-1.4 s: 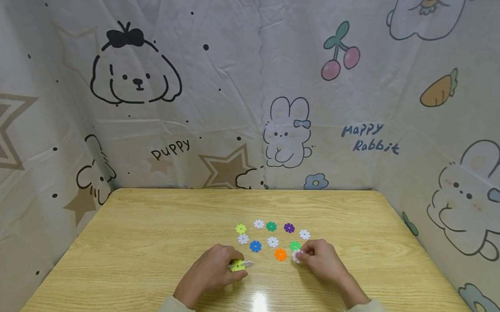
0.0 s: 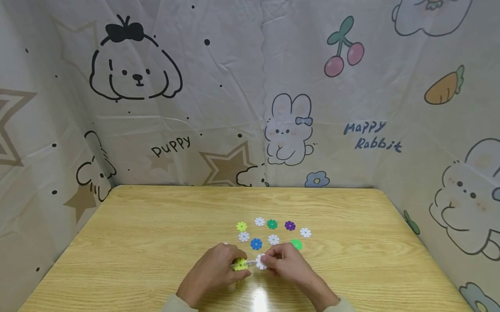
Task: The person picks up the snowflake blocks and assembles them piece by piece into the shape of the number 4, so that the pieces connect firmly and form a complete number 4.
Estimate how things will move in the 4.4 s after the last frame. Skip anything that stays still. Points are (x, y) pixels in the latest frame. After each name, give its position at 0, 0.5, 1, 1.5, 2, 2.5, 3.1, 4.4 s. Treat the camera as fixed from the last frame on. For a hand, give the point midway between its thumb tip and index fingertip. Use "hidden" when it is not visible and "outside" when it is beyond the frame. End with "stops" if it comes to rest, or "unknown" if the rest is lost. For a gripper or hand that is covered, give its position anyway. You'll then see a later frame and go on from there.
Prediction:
snowflake block chain with yellow-green and white pieces: (241, 264) (242, 267) (245, 269) (241, 268) (237, 269) (230, 267) (225, 264) (219, 264)
white snowflake block: (262, 261) (262, 265) (261, 265) (258, 264) (253, 267) (247, 265) (241, 262) (236, 261)
left hand: (247, 267) (249, 266) (251, 267) (249, 266) (246, 266) (239, 265) (235, 263) (230, 262)
right hand: (261, 259) (263, 262) (262, 262) (260, 261) (255, 264) (253, 262) (268, 252) (279, 250)

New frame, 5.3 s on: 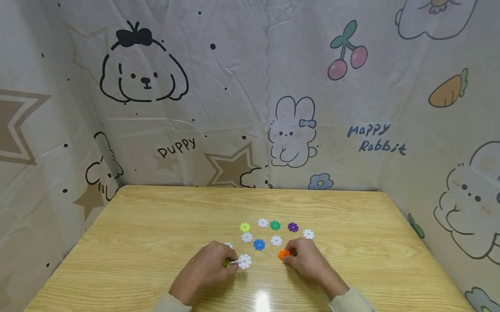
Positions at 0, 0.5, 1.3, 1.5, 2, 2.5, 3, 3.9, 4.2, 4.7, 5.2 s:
white snowflake block: (245, 261) (247, 262) (248, 264) (248, 265) (249, 266) (250, 266) (249, 263) (236, 258) (236, 256) (236, 255) (241, 254)
orange snowflake block: (284, 255) (274, 257) (261, 262) (260, 261) (259, 262) (259, 262) (258, 258) (246, 252) (245, 248) (246, 246) (248, 245)
left hand: (238, 262) (240, 261) (241, 264) (242, 264) (242, 266) (243, 266) (243, 266) (226, 264) (229, 264) (235, 262) (241, 261)
right hand: (282, 256) (273, 259) (260, 263) (258, 263) (258, 263) (257, 263) (256, 260) (260, 247) (254, 249) (249, 247) (250, 244)

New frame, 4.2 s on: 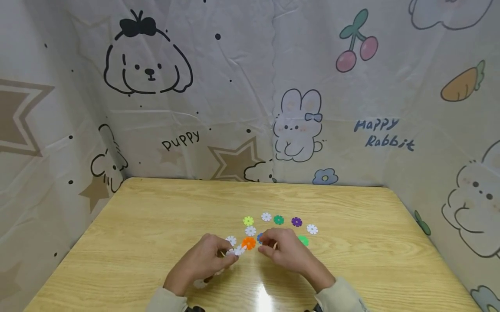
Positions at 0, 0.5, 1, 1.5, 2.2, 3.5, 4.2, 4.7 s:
snowflake block chain with yellow-green and white pieces: (228, 255) (230, 255) (236, 254) (247, 256) (250, 247) (220, 237) stops
white snowflake block: (240, 250) (240, 249) (245, 249) (253, 244) (251, 234) (213, 222) (209, 226) (210, 225)
orange snowflake block: (248, 243) (250, 240) (252, 239) (256, 232) (251, 221) (211, 213) (207, 217) (208, 216)
left hand: (232, 258) (239, 256) (245, 256) (244, 254) (252, 269) (235, 255) stops
right hand: (258, 243) (252, 242) (254, 239) (257, 230) (252, 220) (259, 226) (263, 238) (262, 236)

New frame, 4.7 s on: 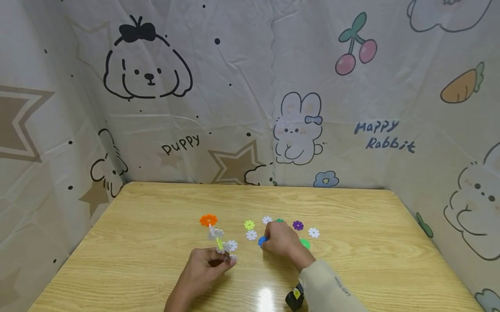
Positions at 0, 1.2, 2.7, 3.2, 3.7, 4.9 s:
snowflake block chain with yellow-green and white pieces: (220, 244) (230, 240) (239, 246) (241, 248) (239, 245) (212, 240)
white snowflake block: (211, 229) (225, 226) (237, 232) (240, 235) (239, 233) (208, 225)
orange snowflake block: (209, 220) (223, 217) (236, 224) (240, 227) (238, 224) (206, 217)
blue snowflake block: (263, 242) (262, 244) (249, 252) (247, 255) (245, 255) (223, 251)
left hand: (235, 258) (242, 257) (243, 259) (244, 260) (242, 261) (222, 257)
right hand: (263, 240) (266, 244) (255, 253) (254, 254) (252, 255) (239, 241)

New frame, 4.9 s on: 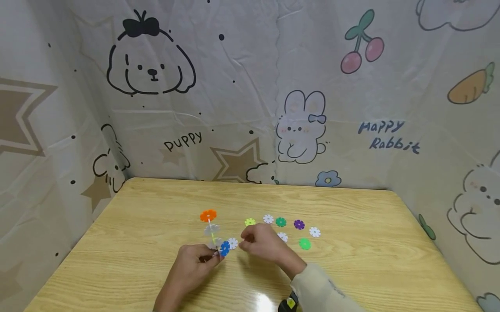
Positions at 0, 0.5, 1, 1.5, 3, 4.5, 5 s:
snowflake block chain with yellow-green and white pieces: (213, 237) (209, 239) (208, 239) (210, 240) (230, 238) (239, 240) (240, 241)
white snowflake block: (209, 223) (205, 225) (203, 224) (205, 225) (227, 222) (237, 224) (239, 224)
orange snowflake block: (208, 215) (203, 217) (202, 217) (204, 217) (226, 215) (235, 215) (238, 215)
blue snowflake block: (224, 249) (220, 250) (220, 250) (222, 249) (241, 252) (249, 254) (248, 256)
white snowflake block: (232, 244) (231, 244) (232, 243) (233, 246) (250, 243) (255, 245) (253, 248)
left hand: (223, 255) (219, 255) (219, 255) (221, 253) (240, 257) (248, 259) (246, 260)
right hand: (240, 239) (234, 238) (236, 242) (236, 243) (252, 243) (261, 247) (261, 247)

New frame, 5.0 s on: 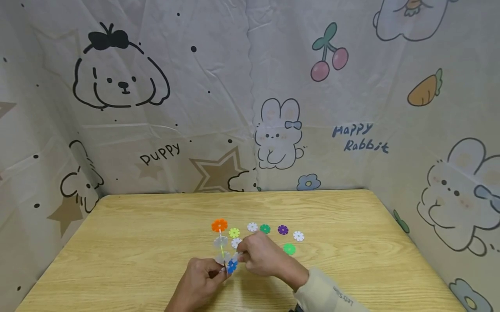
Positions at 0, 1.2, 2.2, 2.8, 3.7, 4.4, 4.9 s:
snowflake block chain with yellow-green and white pieces: (223, 251) (215, 261) (202, 266) (198, 265) (195, 265) (197, 265) (200, 265)
white snowflake block: (221, 234) (207, 251) (193, 255) (188, 256) (185, 255) (188, 254) (192, 253)
orange snowflake block: (220, 225) (202, 243) (189, 248) (184, 249) (181, 249) (183, 248) (187, 247)
blue snowflake block: (232, 266) (231, 267) (220, 272) (216, 272) stops
white snowflake block: (236, 257) (233, 259) (225, 261) (220, 261) stops
left hand: (230, 271) (234, 256) (221, 261) (217, 260) stops
right hand: (245, 256) (238, 256) (244, 248) (244, 239) (236, 243) (241, 245) (246, 244)

